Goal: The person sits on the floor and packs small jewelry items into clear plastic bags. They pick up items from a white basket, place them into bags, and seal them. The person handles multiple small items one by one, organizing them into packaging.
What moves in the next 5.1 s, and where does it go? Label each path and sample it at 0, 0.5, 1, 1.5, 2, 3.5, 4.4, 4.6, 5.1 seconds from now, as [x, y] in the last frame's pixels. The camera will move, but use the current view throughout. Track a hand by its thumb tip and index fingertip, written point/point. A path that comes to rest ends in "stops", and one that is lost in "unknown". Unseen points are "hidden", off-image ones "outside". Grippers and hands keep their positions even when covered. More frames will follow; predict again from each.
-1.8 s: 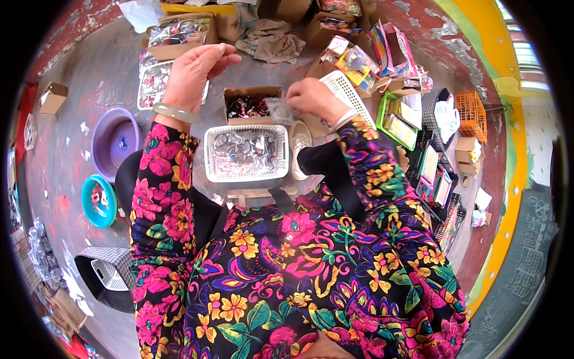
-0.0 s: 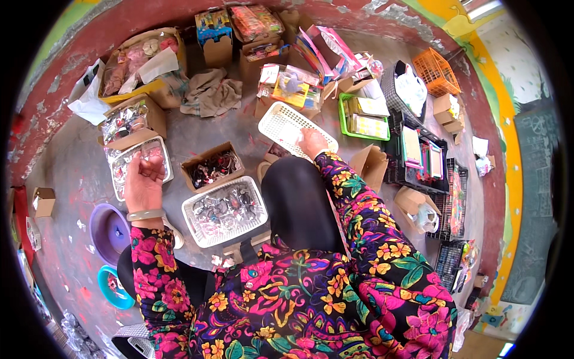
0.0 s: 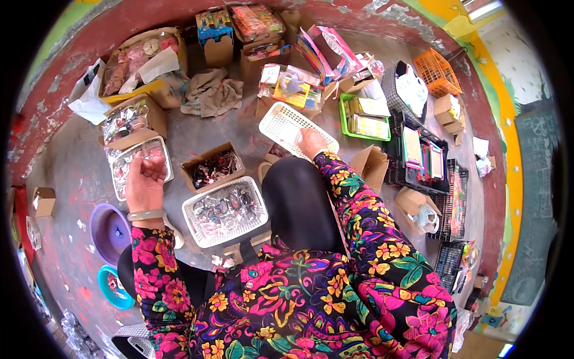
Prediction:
stack of clear bags with red strips: [292, 135] [292, 136] [264, 93] [155, 164] [147, 163] [174, 160] [172, 165] [181, 171] [182, 171]
left hand: [135, 158]/[144, 166] [143, 155]/[151, 166] [150, 150]/[161, 154] [149, 151]/[162, 135] [136, 151]/[147, 130] [173, 154]/[181, 148] [174, 156]/[176, 142] stops
right hand: [300, 140]/[302, 135] [297, 141]/[304, 130] [275, 103]/[277, 97] [171, 159]/[173, 157] [170, 156]/[177, 154] [182, 153]/[171, 125] [176, 143]/[188, 141] stops

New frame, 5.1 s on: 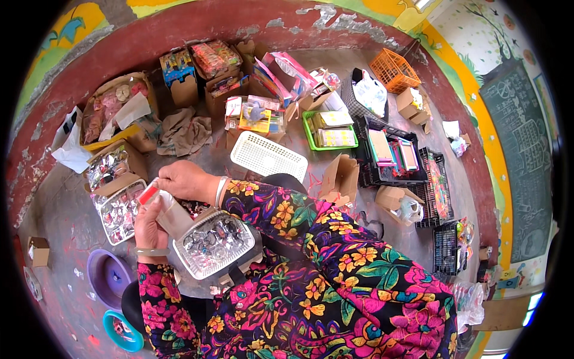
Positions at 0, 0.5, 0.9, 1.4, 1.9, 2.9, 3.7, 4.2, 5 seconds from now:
stack of clear bags with red strips: [167, 211] [168, 214] [168, 212] [167, 213] [166, 217] [167, 215] [159, 204] [166, 199] [174, 199]
left hand: [155, 199]/[157, 186] [158, 198]/[159, 189] [158, 198]/[159, 186] [157, 197]/[159, 188] [156, 197]/[159, 189] [158, 198]/[160, 190] [165, 203]/[164, 190] [168, 200]/[162, 187] [176, 205]/[169, 188]
right hand: [157, 183]/[168, 184] [160, 192]/[168, 190] [157, 194]/[169, 186] [160, 194]/[168, 189] [158, 197]/[159, 191] [160, 193]/[162, 189] [160, 188]/[160, 189] [163, 182]/[162, 184] [169, 168]/[169, 173]

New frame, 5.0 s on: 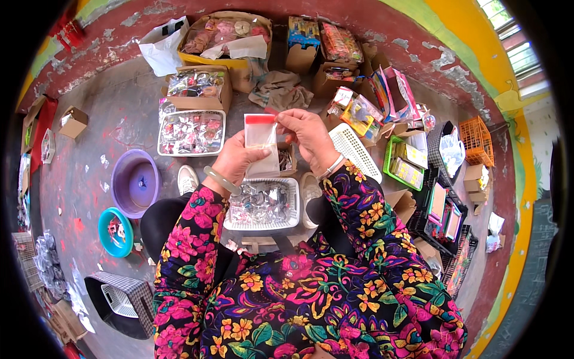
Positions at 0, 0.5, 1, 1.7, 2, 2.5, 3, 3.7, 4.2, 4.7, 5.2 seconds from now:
stack of clear bags with red strips: [261, 144] [264, 148] [265, 150] [269, 152] [342, 116] [351, 161] stops
single clear bag with red strip: [272, 135] [272, 135] [280, 130] [313, 166] [365, 158] [356, 139] [346, 118] [257, 149] [259, 148] [256, 134] [254, 134]
left hand: [269, 151]/[267, 133] [269, 159]/[271, 141] [271, 163]/[273, 144] [267, 163]/[271, 144] [263, 149]/[262, 138] [266, 151]/[268, 148] [265, 141]/[266, 139] [258, 140]/[261, 135] [254, 138]/[258, 139] [246, 131]/[250, 129] [249, 131]/[255, 128]
right hand: [281, 115]/[278, 119] [277, 116]/[275, 118] [288, 109]/[285, 112] [283, 142]/[281, 142] [359, 121]/[359, 123] [363, 166]/[360, 168] [363, 109]/[354, 111] [264, 140]/[263, 140] [270, 143]/[269, 138] [264, 135]/[268, 137] [261, 138]/[262, 136]

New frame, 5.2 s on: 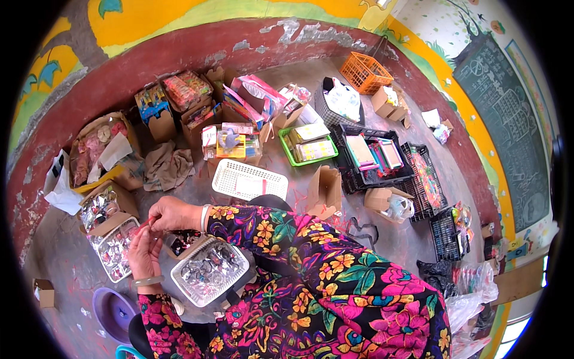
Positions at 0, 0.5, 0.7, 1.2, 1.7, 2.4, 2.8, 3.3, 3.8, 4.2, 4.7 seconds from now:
single clear bag with red strip: [150, 231] [149, 229] [150, 228] [152, 229] [159, 239] [163, 233] [161, 232] [155, 233] [153, 230] [157, 227] [162, 231]
left hand: [144, 231]/[147, 226] [147, 232]/[151, 227] [150, 232]/[152, 227] [151, 236]/[153, 233] [160, 240]/[162, 239] [164, 236]/[166, 233] [161, 234]/[162, 225] [161, 235]/[160, 222] [162, 233]/[160, 220] [165, 234]/[164, 223] [163, 234]/[167, 231]
right hand: [155, 230]/[156, 227] [160, 234]/[164, 228] [161, 234]/[166, 227] [158, 230]/[151, 220] [165, 234]/[164, 232] [166, 227]/[167, 225] [162, 230]/[156, 225] [160, 235]/[155, 231] [161, 236]/[158, 234] [161, 231]/[160, 229] [161, 231]/[161, 229]

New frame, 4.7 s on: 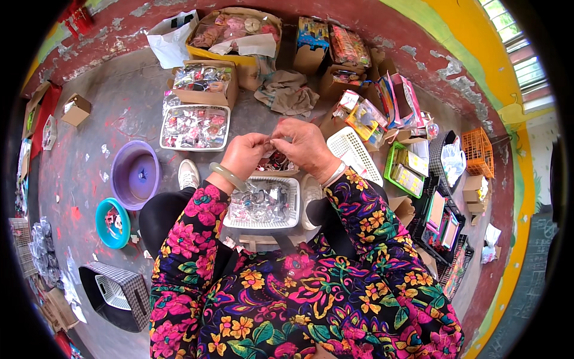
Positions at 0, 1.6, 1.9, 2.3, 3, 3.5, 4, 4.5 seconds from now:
single clear bag with red strip: [273, 141] [271, 138] [269, 133] [261, 124] [250, 119] [245, 130] [250, 131] [253, 122]
left hand: [267, 144]/[272, 144] [266, 133]/[271, 128] [261, 128]/[268, 127] [251, 124]/[260, 126] [235, 116]/[242, 114] [229, 129]/[238, 124] [236, 130]/[245, 127] [242, 119]/[249, 118]
right hand: [277, 140]/[277, 138] [281, 137]/[271, 112] [278, 140]/[261, 113] [268, 148]/[249, 123] [282, 129]/[276, 127] [278, 156]/[273, 151] [282, 153]/[285, 152] [286, 144]/[287, 144]

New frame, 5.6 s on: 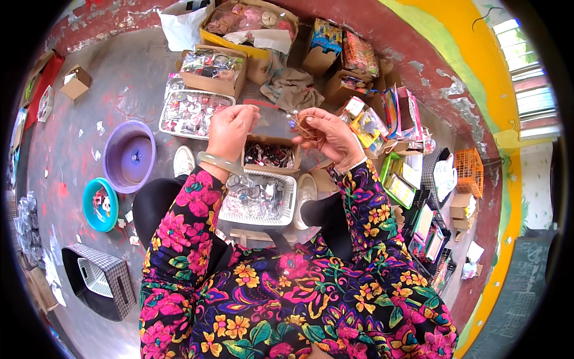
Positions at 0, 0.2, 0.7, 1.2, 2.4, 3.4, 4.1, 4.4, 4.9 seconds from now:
single clear bag with red strip: [260, 115] [264, 120] [277, 135] [277, 140] [276, 132] [274, 131] [264, 109] [263, 113] [258, 110]
brown hair tie with beads: [302, 125] [299, 122] [290, 129] [285, 126] [278, 133] [275, 136] [267, 117] [265, 121] [260, 117]
left hand: [250, 107]/[257, 111] [256, 113]/[262, 117] [270, 130]/[271, 132] [273, 131]/[279, 135] [266, 119]/[278, 120] [264, 117]/[276, 118] [255, 105]/[262, 103] [258, 111]/[266, 108] [250, 106]/[261, 103]
right hand: [309, 117]/[299, 115] [306, 116]/[296, 114] [293, 125]/[286, 128] [297, 122]/[291, 125] [300, 119]/[295, 111] [288, 132]/[282, 116] [274, 133]/[276, 134] [274, 136]/[275, 136] [281, 126]/[275, 130]

